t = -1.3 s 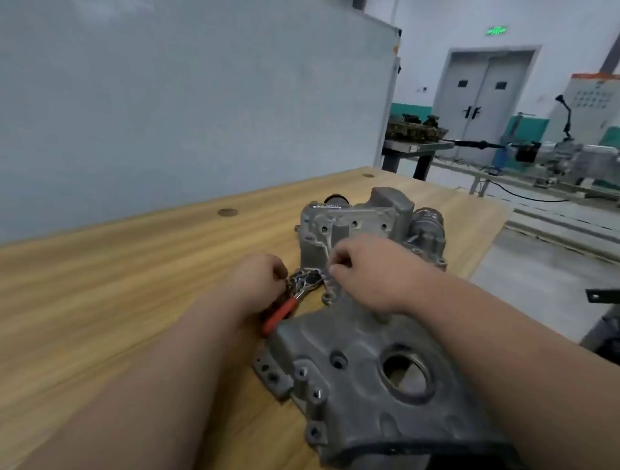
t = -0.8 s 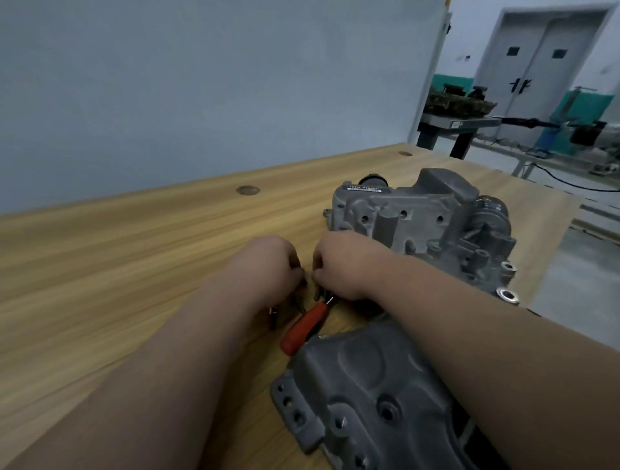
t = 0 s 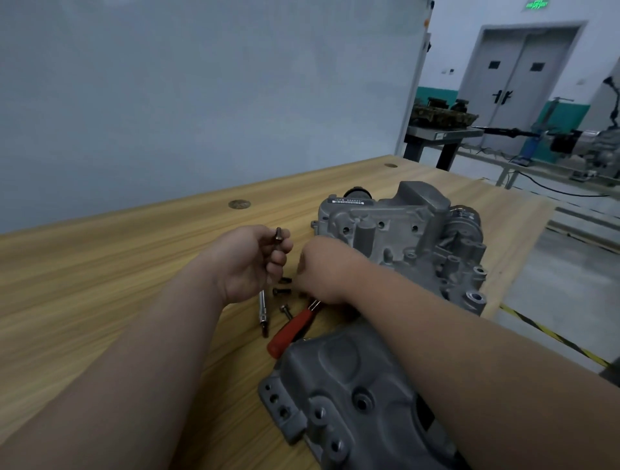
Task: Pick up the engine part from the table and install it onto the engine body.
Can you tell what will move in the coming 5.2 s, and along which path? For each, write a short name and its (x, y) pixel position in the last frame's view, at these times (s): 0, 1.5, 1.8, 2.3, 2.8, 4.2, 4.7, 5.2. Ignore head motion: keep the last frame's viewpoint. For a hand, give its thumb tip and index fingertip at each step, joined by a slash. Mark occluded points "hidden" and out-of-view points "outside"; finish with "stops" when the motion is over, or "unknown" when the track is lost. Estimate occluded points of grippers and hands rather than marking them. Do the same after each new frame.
gray metal engine timing cover: (397, 286) (394, 306) (397, 306) (527, 318) hidden hidden hidden hidden
handful of small metal bolts: (277, 238) (270, 264) (307, 327) hidden hidden hidden hidden hidden
left hand: (276, 234)/(289, 236) (334, 245)/(337, 266) (332, 241)/(336, 259) (530, 205)/(452, 245) unknown
right hand: (297, 277)/(311, 283) (340, 254)/(353, 205) (346, 253)/(358, 213) (482, 198)/(488, 139) unknown

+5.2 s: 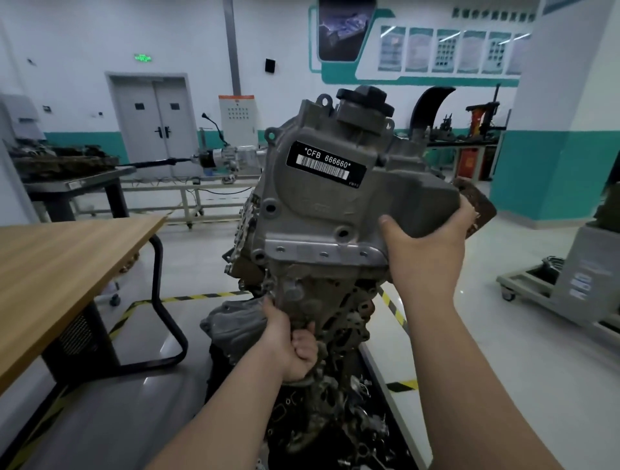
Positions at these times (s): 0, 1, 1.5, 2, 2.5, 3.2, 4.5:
gray metal engine timing cover: (329, 247) (320, 283) (316, 300) (308, 307) (306, 313) (321, 292) (320, 284)

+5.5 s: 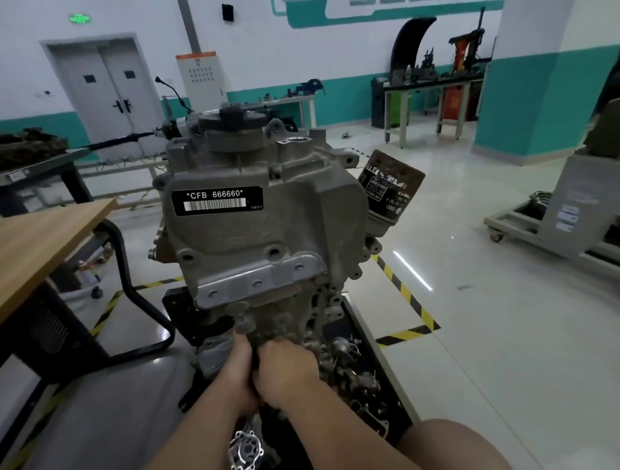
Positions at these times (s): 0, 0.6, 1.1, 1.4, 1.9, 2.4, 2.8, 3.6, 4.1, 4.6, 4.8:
left hand: (252, 317)/(287, 333) (240, 320)/(268, 354) (250, 332)/(268, 355) (250, 328)/(267, 354) (253, 330)/(267, 354) (250, 324)/(267, 354) (248, 323)/(267, 355) stops
right hand: (259, 359)/(263, 353) (320, 363)/(320, 365) (325, 360)/(323, 358) (327, 366)/(329, 367) (327, 363)/(320, 365) (324, 358)/(319, 362) (326, 354)/(323, 361) (328, 355)/(321, 366) stops

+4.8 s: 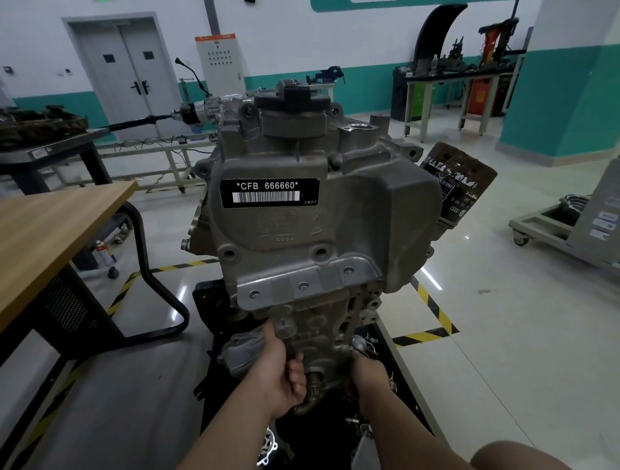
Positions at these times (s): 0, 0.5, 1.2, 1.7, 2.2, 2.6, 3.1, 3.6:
left hand: (274, 317)/(297, 355) (274, 315)/(300, 356) (275, 309)/(321, 342) (267, 313)/(303, 351) (267, 315)/(299, 354) stops
right hand: (353, 358)/(344, 371) (354, 349)/(347, 360) (287, 376)/(299, 373) (370, 354)/(364, 361) (352, 350)/(352, 372) (350, 358)/(349, 376) (350, 359)/(347, 373) (351, 354)/(343, 370)

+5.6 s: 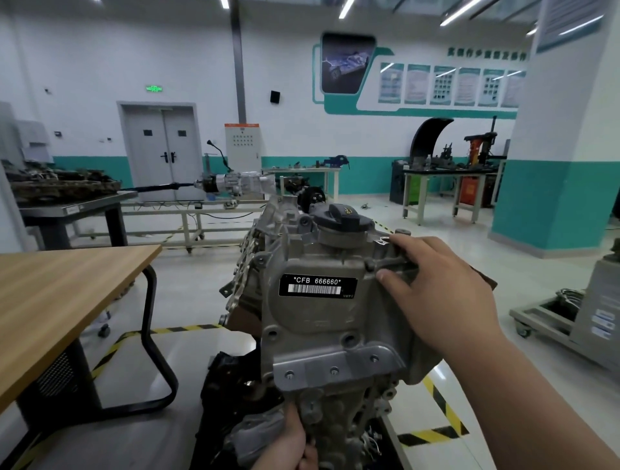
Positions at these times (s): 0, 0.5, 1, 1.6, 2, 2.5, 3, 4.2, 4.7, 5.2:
gray metal engine timing cover: hidden hidden (339, 342) (336, 344) (332, 343) (336, 340) (344, 341) (350, 333) stops

